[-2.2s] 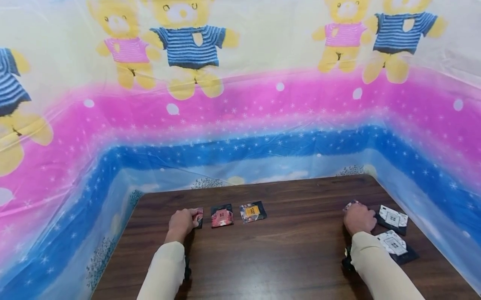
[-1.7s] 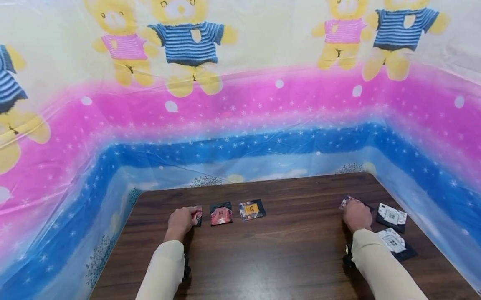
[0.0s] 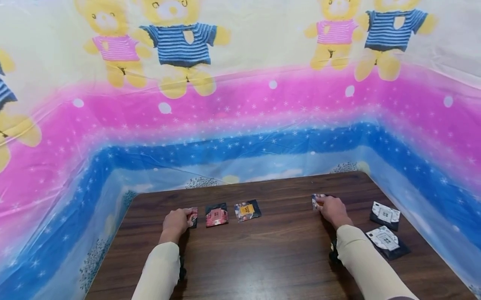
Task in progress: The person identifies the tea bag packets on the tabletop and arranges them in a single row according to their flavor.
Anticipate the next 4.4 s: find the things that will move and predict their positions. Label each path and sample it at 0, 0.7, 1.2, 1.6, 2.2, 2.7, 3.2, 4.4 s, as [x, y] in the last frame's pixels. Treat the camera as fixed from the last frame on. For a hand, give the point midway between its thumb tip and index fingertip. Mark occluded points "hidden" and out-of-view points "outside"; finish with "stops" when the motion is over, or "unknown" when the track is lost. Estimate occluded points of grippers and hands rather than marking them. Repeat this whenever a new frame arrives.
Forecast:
yellow-label tea packet: [323, 203] [311, 202] [303, 201] [298, 202] [290, 202] [284, 202] [279, 203] [274, 204]
right hand: [308, 199] [296, 199] [289, 199] [284, 199] [277, 200] [271, 200] [266, 200] [266, 197]

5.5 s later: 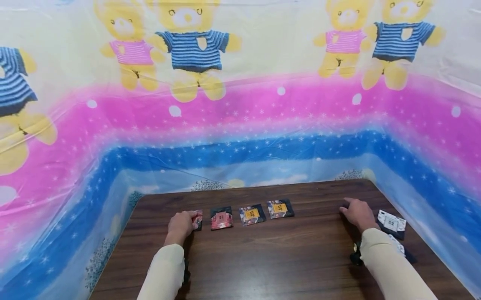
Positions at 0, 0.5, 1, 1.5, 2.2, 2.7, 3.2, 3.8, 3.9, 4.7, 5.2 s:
white and black tea packet: [392, 224] [391, 223] [390, 222] [390, 223] [390, 223] [390, 223] [382, 220] [371, 216] [370, 216] [356, 213] [349, 211]
right hand: [334, 201] [365, 207] [371, 215] [370, 216] [370, 216] [370, 216] [363, 213] [353, 210] [351, 210] [339, 208] [332, 207]

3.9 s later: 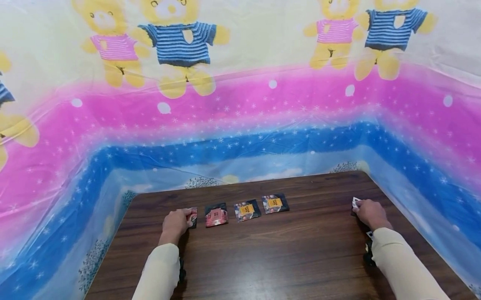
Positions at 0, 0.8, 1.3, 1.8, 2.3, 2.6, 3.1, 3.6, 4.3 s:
white and black tea packet: [364, 208] [351, 205] [344, 205] [337, 204] [327, 203] [323, 203] [316, 203] [311, 203] [304, 202]
right hand: [346, 203] [333, 201] [327, 201] [320, 200] [311, 199] [306, 199] [300, 199] [296, 199] [289, 197]

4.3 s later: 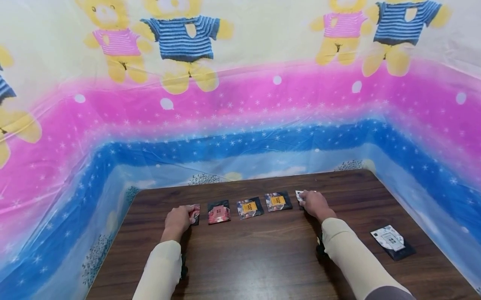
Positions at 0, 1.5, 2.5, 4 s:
white and black tea packet: [392, 242] [392, 242] [392, 242] [383, 236]
right hand: [292, 196] [305, 198] [353, 226] [363, 232]

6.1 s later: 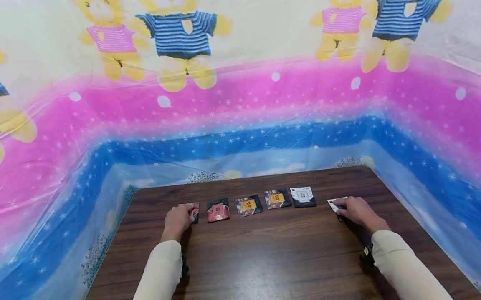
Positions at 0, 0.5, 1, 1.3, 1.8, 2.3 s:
white and black tea packet: [343, 208] [338, 203] [334, 201] [333, 199] [329, 196] [327, 195]
right hand: [326, 204] [322, 200] [319, 196] [317, 194] [315, 192] [312, 191]

